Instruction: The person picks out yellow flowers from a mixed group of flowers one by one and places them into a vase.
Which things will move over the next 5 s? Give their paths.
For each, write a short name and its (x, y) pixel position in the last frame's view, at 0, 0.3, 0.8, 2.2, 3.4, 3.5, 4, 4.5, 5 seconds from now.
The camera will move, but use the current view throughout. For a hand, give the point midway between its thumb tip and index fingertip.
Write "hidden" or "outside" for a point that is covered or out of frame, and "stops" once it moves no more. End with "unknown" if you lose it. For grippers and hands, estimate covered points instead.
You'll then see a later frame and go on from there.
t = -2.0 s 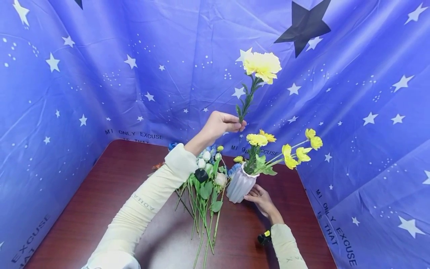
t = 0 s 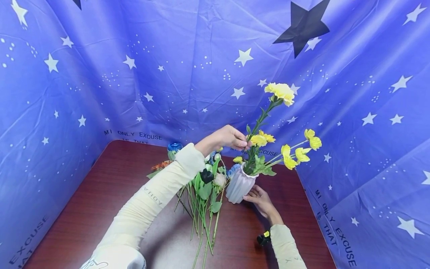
yellow carnation: (266, 113) (265, 121) (267, 128) (275, 137) (276, 139) (276, 139) (277, 141) stops
left hand: (254, 145) (254, 152) (255, 158) (255, 165) (253, 170) (254, 169) (254, 169) (253, 171) (251, 166)

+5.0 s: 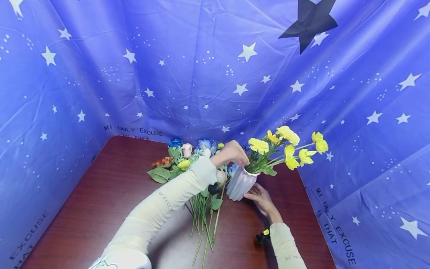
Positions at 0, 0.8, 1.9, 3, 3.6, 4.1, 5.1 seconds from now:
left hand: (253, 164) (241, 166) (225, 177) (226, 185) (228, 191) (230, 194) (228, 189)

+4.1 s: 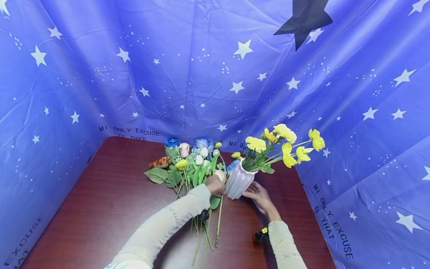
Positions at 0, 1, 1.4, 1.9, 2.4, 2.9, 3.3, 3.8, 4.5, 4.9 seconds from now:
yellow poppy with two blooms: (225, 174) (226, 171) (225, 169) (226, 168) (226, 168) (226, 168) (225, 168) (223, 166) (218, 158) (218, 154)
left hand: (228, 193) (226, 188) (226, 186) (226, 186) (226, 185) (226, 185) (225, 182) (226, 178) (222, 170) (221, 164)

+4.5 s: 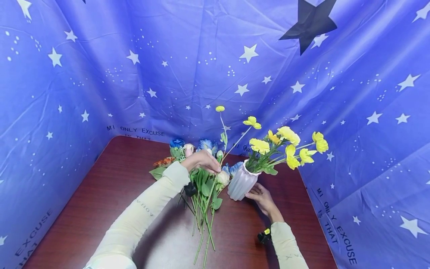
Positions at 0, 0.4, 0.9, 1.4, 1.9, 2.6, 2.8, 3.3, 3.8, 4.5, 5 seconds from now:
yellow poppy with two blooms: (222, 158) (222, 155) (220, 148) (225, 140) (237, 123) (242, 114) (240, 110) (236, 107) (243, 114) (248, 125) (252, 125)
left hand: (226, 170) (225, 165) (223, 156) (227, 151) (235, 145) (247, 130) (246, 126) (246, 121) (252, 128) (256, 137) (259, 136)

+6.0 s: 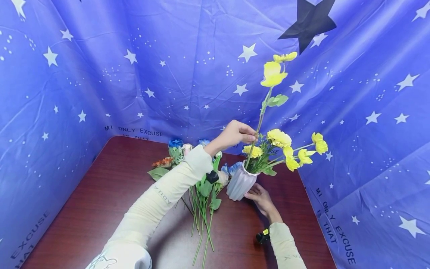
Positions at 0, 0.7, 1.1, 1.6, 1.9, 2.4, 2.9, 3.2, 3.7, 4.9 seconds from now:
yellow poppy with two blooms: (259, 126) (261, 132) (259, 134) stops
left hand: (262, 138) (261, 147) (259, 151) (258, 151) (258, 151) (257, 153) (257, 154) (256, 153) (254, 149) (225, 129)

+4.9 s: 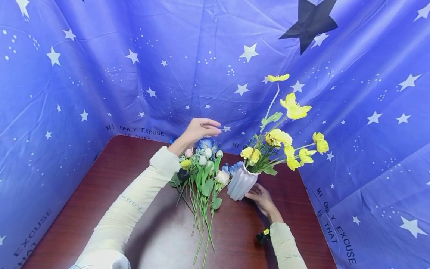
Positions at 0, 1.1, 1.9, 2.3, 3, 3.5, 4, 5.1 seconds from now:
yellow poppy with one bloom: (186, 164) (186, 164) (186, 164) (186, 164) (186, 166) (186, 165) (191, 158) (199, 139)
left hand: (226, 129) (196, 157) (192, 180) (193, 182) (195, 183) (196, 182) (198, 171) (201, 149)

